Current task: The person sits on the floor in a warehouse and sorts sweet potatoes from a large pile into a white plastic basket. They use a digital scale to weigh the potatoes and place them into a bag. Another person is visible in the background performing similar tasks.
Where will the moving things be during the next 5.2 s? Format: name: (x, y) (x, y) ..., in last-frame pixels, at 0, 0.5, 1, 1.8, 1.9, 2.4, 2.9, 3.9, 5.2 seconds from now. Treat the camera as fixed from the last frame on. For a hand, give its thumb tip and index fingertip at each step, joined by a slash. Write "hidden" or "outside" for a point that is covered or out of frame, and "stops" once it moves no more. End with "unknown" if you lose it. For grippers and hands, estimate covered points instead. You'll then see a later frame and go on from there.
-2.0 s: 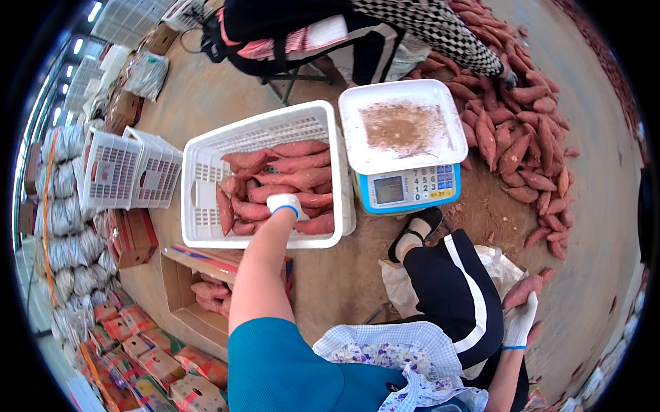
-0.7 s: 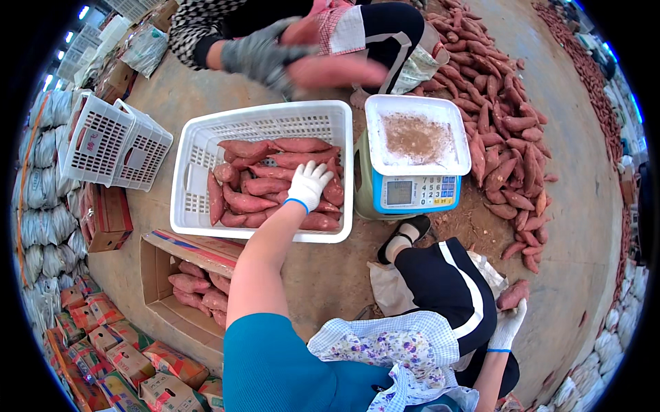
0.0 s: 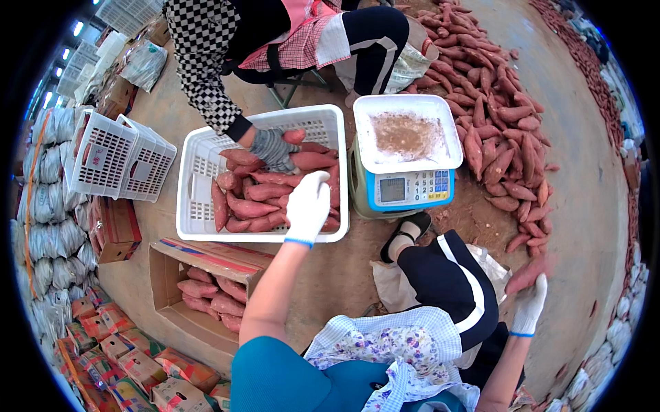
plump red sweet potato: (527, 274) (327, 193) (306, 192) hidden hidden hidden hidden hidden hidden
thick red sweet potato: hidden hidden (523, 155) (523, 155) (523, 155) (519, 151) (517, 149) (504, 198) (269, 157)
long red sweet potato: hidden hidden hidden hidden hidden hidden hidden (526, 233) (435, 229)
left hand: (325, 185)/(323, 175) (338, 219)/(326, 184) (307, 209)/(301, 180) (488, 215)/(489, 209) (486, 216)/(486, 211) (482, 214)/(482, 213) (480, 209)/(478, 209) (506, 221)/(497, 183) (255, 199)/(244, 191)
right hand: (540, 277)/(531, 261) (420, 257)/(431, 216) (494, 236)/(487, 220) (522, 197)/(527, 194) (524, 191)/(534, 181) (518, 169)/(531, 145) (513, 167)/(531, 158) (536, 244)/(530, 225) (471, 232)/(471, 226)

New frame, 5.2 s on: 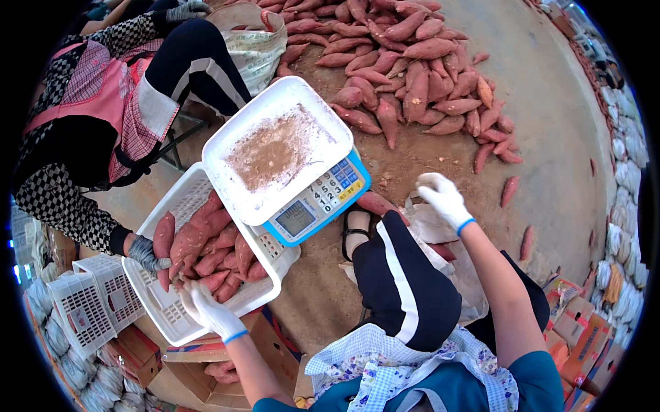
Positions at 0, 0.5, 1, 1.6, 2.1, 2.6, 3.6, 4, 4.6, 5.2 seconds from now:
long red sweet potato: (379, 206) (380, 192) (416, 281) (208, 287) hidden hidden hidden hidden hidden hidden
large scuffed sweet potato: (416, 93) (416, 93) (416, 93) (416, 93) (416, 93) (416, 93) (416, 93) (416, 93) (416, 93) (413, 111)
left hand: (194, 291)/(184, 287) (325, 293)/(324, 281) (394, 288)/(350, 242) (188, 287)/(197, 282) (184, 275)/(182, 266) (270, 314)/(266, 299) (509, 271)/(507, 254) (495, 192)/(489, 172) (408, 182)/(403, 177) (393, 155)/(385, 152)
right hand: (420, 189)/(419, 180) (382, 204)/(387, 182) (449, 239)/(452, 179) (375, 274)/(367, 245) (359, 264)/(356, 237) (511, 344)/(503, 322) outside (532, 340)/(529, 327) (456, 127)/(458, 123) (412, 123)/(405, 127)

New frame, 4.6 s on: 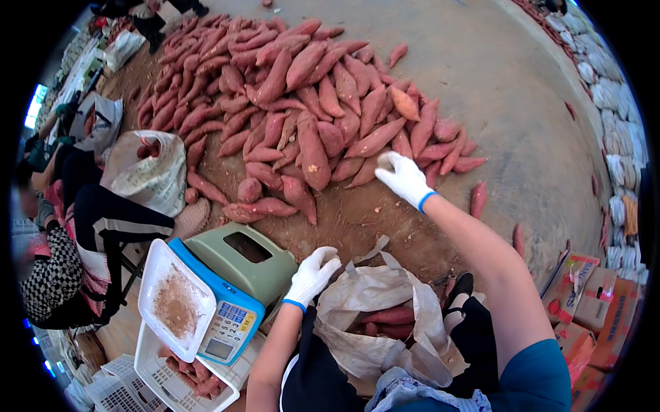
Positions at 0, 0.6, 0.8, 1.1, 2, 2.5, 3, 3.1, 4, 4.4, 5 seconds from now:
large scuffed sweet potato: (313, 150) (314, 181) (319, 231) (326, 243) (270, 340) (224, 401) (172, 381) (142, 359) (162, 323) (160, 302) (207, 368)
long curved sweet potato: (375, 138) (375, 138) (375, 138) (364, 144) (473, 234) (492, 268) (501, 291) (493, 287) (487, 294) (483, 288) (470, 281)
left hand: (335, 262)/(333, 253) (310, 238)/(308, 231) (314, 237)/(316, 227) (323, 243)/(332, 233) (295, 368)/(258, 297) (222, 403)/(222, 375) (181, 373)/(163, 360) (171, 359)/(140, 344) (162, 312)/(132, 289) (179, 306)/(150, 277) (194, 363)/(201, 354)
right hand: (375, 172)/(381, 162) (318, 194)/(320, 195) (334, 232)/(339, 224) (377, 146)/(373, 125) (474, 230)/(473, 227) (520, 269)/(492, 228) (526, 292)/(509, 250) (519, 287)/(499, 248) (519, 293)/(485, 269) (517, 284)/(484, 260) (495, 283)/(465, 260)

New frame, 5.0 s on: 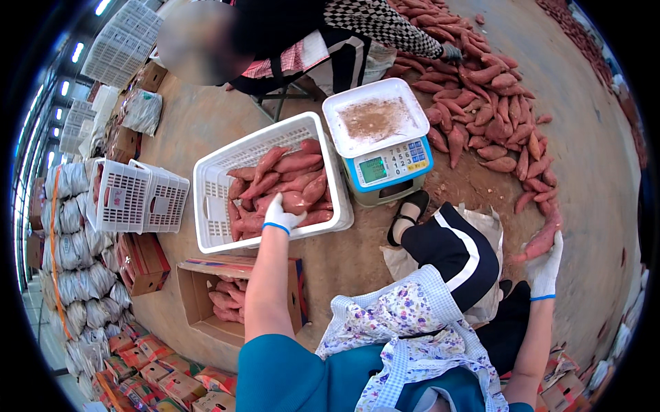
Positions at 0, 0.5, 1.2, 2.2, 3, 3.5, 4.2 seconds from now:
large scuffed sweet potato: (294, 202) (318, 211) stops
long curved sweet potato: (542, 237) (532, 231) (531, 244) (562, 273) (533, 252) (542, 216) (369, 117)
blue digital scale with white tray: (379, 135) (379, 135) (379, 131) (443, 150) (347, 128) (386, 138) (386, 138)
left hand: (280, 192)/(290, 192) (329, 157)/(331, 154) (351, 139)/(355, 129) (431, 126)/(430, 125) (327, 143)/(328, 136) (522, 240)/(525, 205) (364, 141)/(356, 112)
right hand: (560, 232)/(543, 225) (553, 224)/(537, 215) (556, 244)/(532, 228) (579, 275)/(562, 258) (555, 254)/(539, 242) (550, 238)/(538, 225) (558, 244)/(548, 229)

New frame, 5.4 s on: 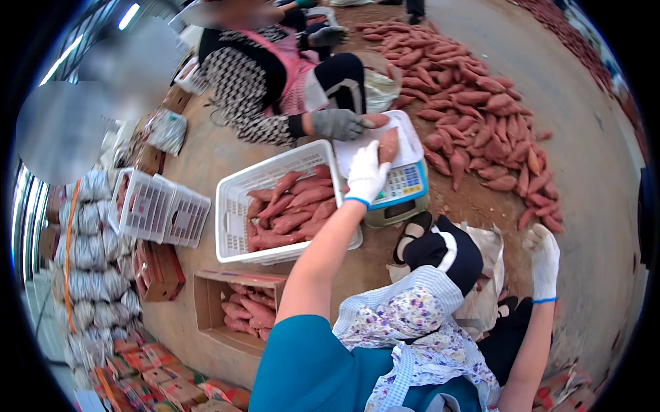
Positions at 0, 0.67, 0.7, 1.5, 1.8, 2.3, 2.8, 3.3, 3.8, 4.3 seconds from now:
long curved sweet potato: (388, 146) (290, 223) (295, 222) hidden hidden hidden hidden hidden hidden hidden
orange sweet potato: (533, 162) (533, 162) (533, 162) (533, 162) (533, 162) (534, 158) (513, 157) (479, 149) (493, 171) (472, 242)
white woven bag with handles: (482, 276) (482, 276) (482, 276) (482, 276) (482, 276) (482, 276) (482, 276) (482, 276) (482, 276) (463, 272)
left hand: (384, 165)/(373, 145) (263, 218)/(267, 215) (270, 215)/(272, 213) (471, 212)/(472, 209) (472, 211)/(473, 209) (470, 209)/(469, 208) (481, 196)/(479, 188) (465, 147)/(473, 155) (471, 180)/(472, 176) (450, 237)/(443, 233)
right hand: (547, 234)/(536, 226) (536, 240)/(530, 238) (537, 244)/(531, 241) (532, 217)/(535, 218) (525, 195)/(531, 198) (528, 168)/(537, 166) (519, 165)/(507, 161) (504, 167)/(493, 162) (487, 181)/(486, 180) (468, 256)/(470, 252)

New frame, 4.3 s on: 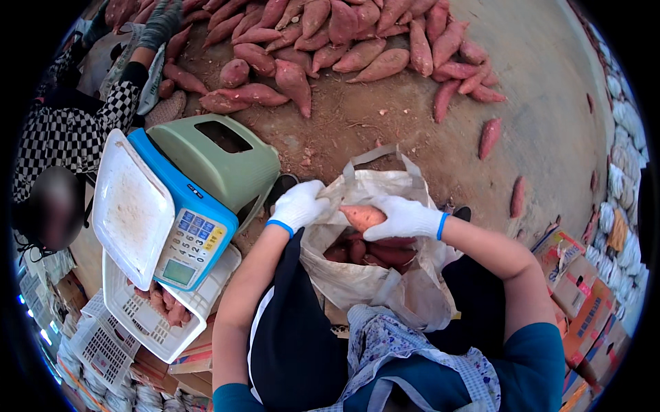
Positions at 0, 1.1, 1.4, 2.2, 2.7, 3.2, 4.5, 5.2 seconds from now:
white woven bag with handles: (373, 247) (394, 251) (398, 237) (388, 222) (383, 225) stops
speckled red sweet potato: (420, 48) (420, 48) (420, 48) (420, 48) (420, 48) (403, 109) (160, 327) hidden
long tapered red sweet potato: (449, 42) (449, 42) (449, 42) (449, 42) (449, 42) (449, 42) (500, 141) (278, 344)
left hand: (330, 201)/(319, 195) (361, 249)/(360, 246) (356, 224)/(353, 220) (360, 208)/(353, 200) (359, 205)/(356, 196) (351, 165)/(342, 147) (210, 297)/(143, 262) (147, 326)/(143, 307)
right hand: (368, 236)/(371, 208) (439, 88)/(442, 88) (422, 58)/(440, 67) (407, 51)/(430, 43) (413, 60)/(431, 54) (392, 131)/(401, 117) (516, 131)/(492, 130) (315, 389)/(286, 330)

